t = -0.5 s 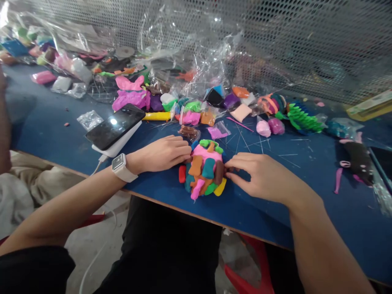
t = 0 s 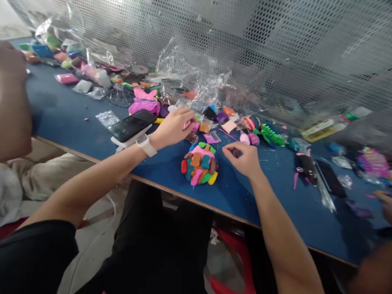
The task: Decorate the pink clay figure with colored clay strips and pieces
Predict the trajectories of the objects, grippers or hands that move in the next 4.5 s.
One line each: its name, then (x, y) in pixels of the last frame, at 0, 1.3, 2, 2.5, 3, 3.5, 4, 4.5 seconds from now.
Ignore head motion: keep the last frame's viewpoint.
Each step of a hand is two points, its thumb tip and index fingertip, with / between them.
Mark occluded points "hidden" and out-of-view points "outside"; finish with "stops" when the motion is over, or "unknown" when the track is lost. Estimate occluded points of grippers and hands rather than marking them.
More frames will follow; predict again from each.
left hand: (191, 122)/(194, 124) (200, 121)/(205, 112) (202, 125)/(209, 118) (202, 124)/(206, 110) (200, 128)/(207, 113) (199, 128)/(206, 114) (204, 117)/(203, 117) (201, 118)/(201, 115)
right hand: (225, 148)/(223, 151) (206, 118)/(208, 117) (203, 124)/(210, 118) (205, 120)/(206, 116) (201, 122)/(201, 121) (202, 122)/(203, 123) (207, 119)/(205, 116) (210, 115)/(208, 119)

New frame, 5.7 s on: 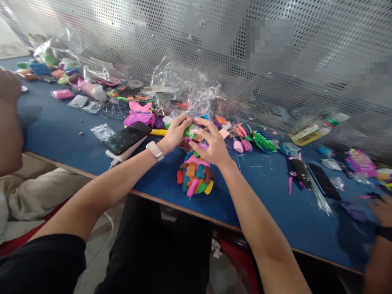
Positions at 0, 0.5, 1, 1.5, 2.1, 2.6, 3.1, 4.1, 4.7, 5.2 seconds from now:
green clay in clear plastic packet: (190, 131) (189, 133) (188, 133) (191, 130) (192, 124) (194, 129) (193, 129) (192, 131) (180, 118) (195, 128)
small lump of green clay: hidden hidden hidden hidden (208, 131) (207, 133) (206, 134) (209, 133) (212, 135) (214, 136)
left hand: (193, 118)/(192, 126) (194, 117)/(191, 128) (193, 115)/(191, 126) (189, 112)/(188, 122) (198, 122)/(195, 118) (200, 137)/(199, 124) (203, 134)/(199, 127) (204, 134)/(197, 134) (188, 117)/(182, 118) (196, 133)/(201, 124)
right hand: (189, 143)/(187, 133) (185, 147)/(184, 133) (187, 144)/(183, 135) (194, 133)/(198, 137) (199, 129)/(199, 128) (202, 129)/(199, 128) (199, 139)/(199, 131) (200, 132)/(201, 134) (254, 116)/(250, 115) (203, 129)/(202, 134)

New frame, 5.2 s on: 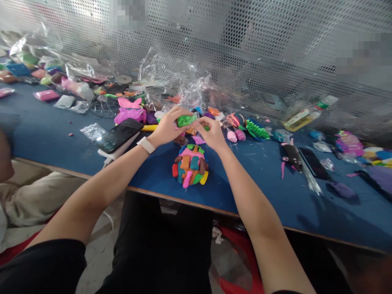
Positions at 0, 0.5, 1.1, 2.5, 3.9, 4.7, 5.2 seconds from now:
small lump of green clay: (206, 127) (206, 129) (207, 123) (201, 135) (203, 133) (233, 117) (226, 129)
thin green clay strip: hidden hidden hidden hidden hidden (174, 110) (186, 127)
left hand: (189, 126)/(192, 116) (191, 126)/(189, 117) (181, 122)/(184, 122) (197, 134)/(200, 133) (200, 140)/(201, 132) (181, 111)/(181, 111) (193, 127)/(192, 128)
right hand: (194, 121)/(194, 126) (192, 123)/(192, 128) (198, 122)/(199, 119) (199, 138)/(197, 119) (203, 133)/(201, 132) (238, 118)/(226, 124) (219, 127)/(216, 141)

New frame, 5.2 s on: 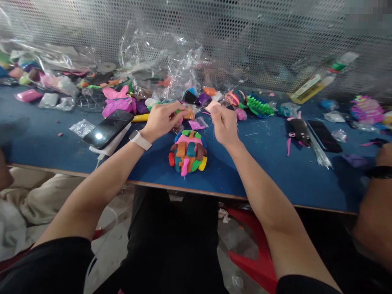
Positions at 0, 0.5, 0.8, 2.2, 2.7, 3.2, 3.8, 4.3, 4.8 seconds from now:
small lump of green clay: (222, 107) (213, 122) (212, 124) hidden (213, 117) (211, 120) stops
thin green clay strip: (178, 111) (194, 115) (193, 117) (179, 106) hidden hidden hidden (193, 121) (192, 119)
left hand: (186, 110)/(186, 112) (194, 117)/(191, 124) (194, 119)/(191, 122) (179, 108)/(184, 107) (186, 108)/(188, 107) (195, 118)/(199, 111) (197, 124)/(200, 120) (193, 120)/(199, 117) (193, 118)/(196, 117)
right hand: (213, 106)/(213, 123) (192, 122)/(192, 113) (192, 122)/(193, 120) (230, 93)/(220, 97) (203, 109)/(200, 111) (198, 113)/(195, 119) (192, 124)/(192, 126) (193, 121)/(191, 120) (192, 121)/(191, 119)

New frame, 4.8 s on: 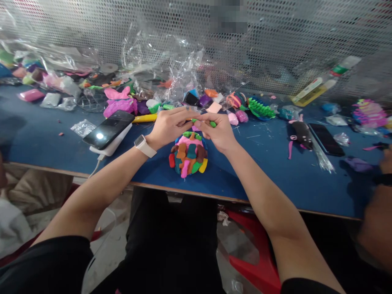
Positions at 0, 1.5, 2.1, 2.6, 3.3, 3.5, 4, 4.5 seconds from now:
small lump of green clay: (213, 124) (215, 122) (213, 123) (214, 123) (214, 123) (213, 124) (204, 132) (204, 134)
thin green clay strip: (194, 121) (195, 119) (193, 119) (194, 119) (193, 121) (191, 121) (183, 134) (185, 134)
left hand: (194, 120)/(197, 119) (196, 121)/(196, 118) (195, 121)/(197, 118) (194, 120)/(196, 118) (194, 121)/(196, 120) (192, 122)/(193, 121) (182, 135)/(181, 134) (179, 138)/(180, 139)
right hand: (193, 123)/(192, 121) (195, 119)/(196, 120) (195, 120)/(195, 121) (195, 120)/(195, 121) (195, 118)/(196, 122) (192, 120)/(194, 124) (184, 134)/(187, 136) (184, 138)/(186, 139)

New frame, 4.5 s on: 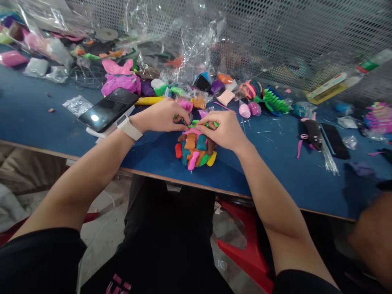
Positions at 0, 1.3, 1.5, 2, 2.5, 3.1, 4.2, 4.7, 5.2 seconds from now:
small lump of green clay: (216, 124) (219, 123) (218, 126) (219, 119) (220, 113) (208, 111) hidden (180, 91) (200, 108)
left hand: (187, 127)/(187, 128) (188, 125)/(188, 127) (189, 125)/(187, 127) (189, 124)/(187, 126) (186, 124)/(194, 128) (192, 115)/(200, 110) (204, 115)/(218, 100) (189, 94)/(193, 84) (202, 113)/(214, 86)
right hand: (194, 127)/(195, 128) (201, 127)/(198, 128) (203, 129)/(198, 132) (203, 128)/(197, 131) (210, 113)/(204, 109) (201, 116)/(198, 106) (201, 114)/(196, 116) (235, 100)/(231, 83) (206, 110)/(202, 101)

